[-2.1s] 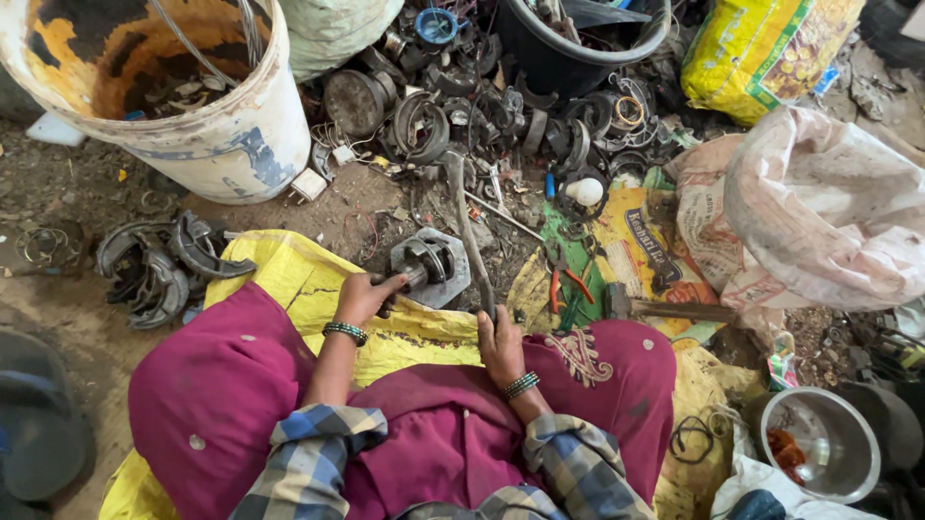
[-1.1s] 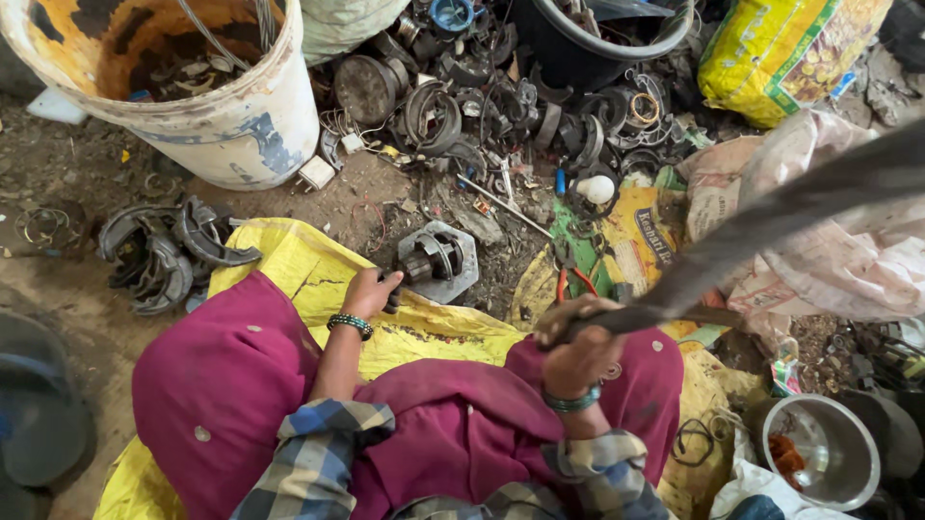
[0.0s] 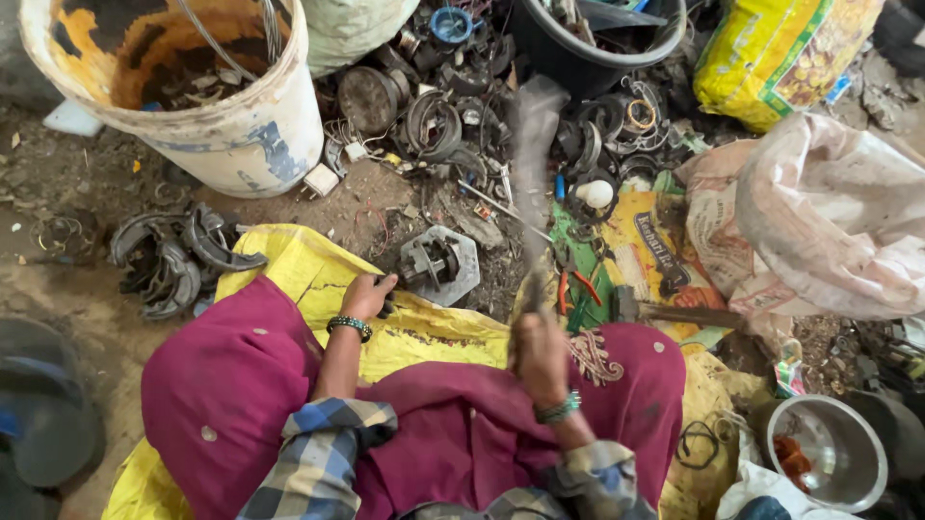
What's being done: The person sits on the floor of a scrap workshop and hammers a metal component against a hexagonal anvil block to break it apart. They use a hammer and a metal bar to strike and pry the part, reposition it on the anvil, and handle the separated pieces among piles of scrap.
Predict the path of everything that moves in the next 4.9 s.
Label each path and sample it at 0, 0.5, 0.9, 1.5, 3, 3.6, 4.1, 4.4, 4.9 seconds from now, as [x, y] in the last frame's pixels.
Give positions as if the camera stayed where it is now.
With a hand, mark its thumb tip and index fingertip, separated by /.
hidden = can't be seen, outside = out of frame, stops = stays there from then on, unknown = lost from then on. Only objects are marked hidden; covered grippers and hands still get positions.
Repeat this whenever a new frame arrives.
long curved metal blade with dark handle: [532, 220] [461, 292] [539, 236] [523, 264] stops
hammer with wooden handle: [661, 312] [661, 312] [661, 312] [661, 312] [670, 308] [545, 278] [590, 268] [556, 299] [638, 281]
left hand: [402, 270]/[395, 293] [400, 271]/[392, 289] [392, 276]/[373, 269] [431, 312]/[402, 259] [416, 310]/[390, 249] [400, 289]/[381, 289] [397, 286]/[380, 286] [391, 283]/[378, 285] [396, 290]/[377, 288]
right hand: [533, 317]/[522, 324] [482, 350]/[484, 357] [528, 284]/[537, 285] [562, 307]/[564, 284] [659, 316]/[676, 303] [546, 305]/[534, 311] [569, 296]/[571, 288] [529, 313]/[532, 307] [600, 310]/[602, 296]

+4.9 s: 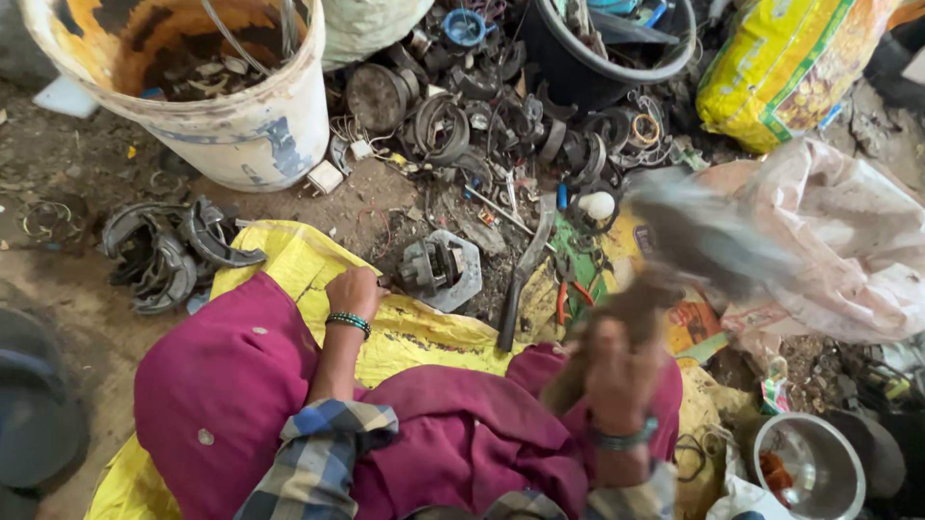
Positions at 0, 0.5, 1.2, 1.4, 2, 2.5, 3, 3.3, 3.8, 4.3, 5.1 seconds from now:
hammer with wooden handle: [647, 296] [476, 301] [457, 329] [489, 322] [467, 329] [563, 330] [467, 341] [500, 336] stops
left hand: [392, 289]/[372, 287] [384, 277]/[367, 279] [383, 282]/[367, 280] [383, 279]/[369, 276] [384, 278]/[367, 277] [384, 293]/[367, 293] [387, 296]/[372, 271] [413, 309]/[395, 252] [423, 290]/[398, 292] [418, 279]/[405, 273] [419, 289]/[397, 267]
right hand: [603, 320]/[605, 306] [469, 326]/[477, 322] [456, 351]/[472, 342] [486, 346]/[492, 340] [465, 352]/[478, 350] [543, 362]/[549, 351] [466, 366]/[471, 366] [493, 354]/[492, 360] stops

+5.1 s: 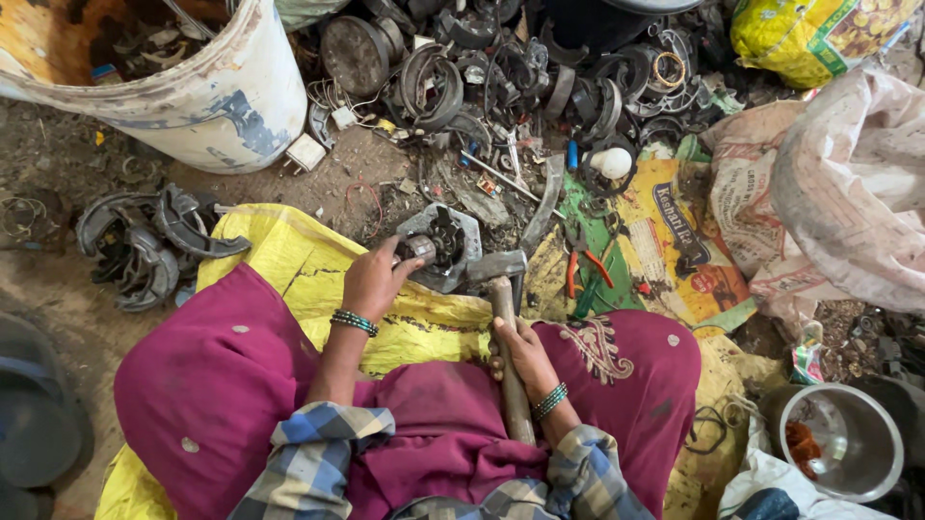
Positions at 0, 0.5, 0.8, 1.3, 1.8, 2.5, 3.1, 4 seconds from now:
hammer with wooden handle: [503, 309] [503, 310] [499, 308] [484, 300] [540, 283] [527, 286] [501, 326] [506, 340]
left hand: [422, 261]/[398, 237] [408, 280]/[392, 267] [413, 267]/[385, 269] [421, 259]/[399, 266] [423, 266]/[400, 272] [420, 270]/[397, 269] [435, 284]/[406, 245] [412, 252]/[418, 271]
right hand: [498, 321]/[496, 329] [497, 322]/[497, 328] [486, 335]/[493, 318] [481, 332]/[497, 305] [514, 324]/[538, 294] [507, 324]/[527, 291] [494, 347]/[496, 337] [497, 321]/[507, 298]

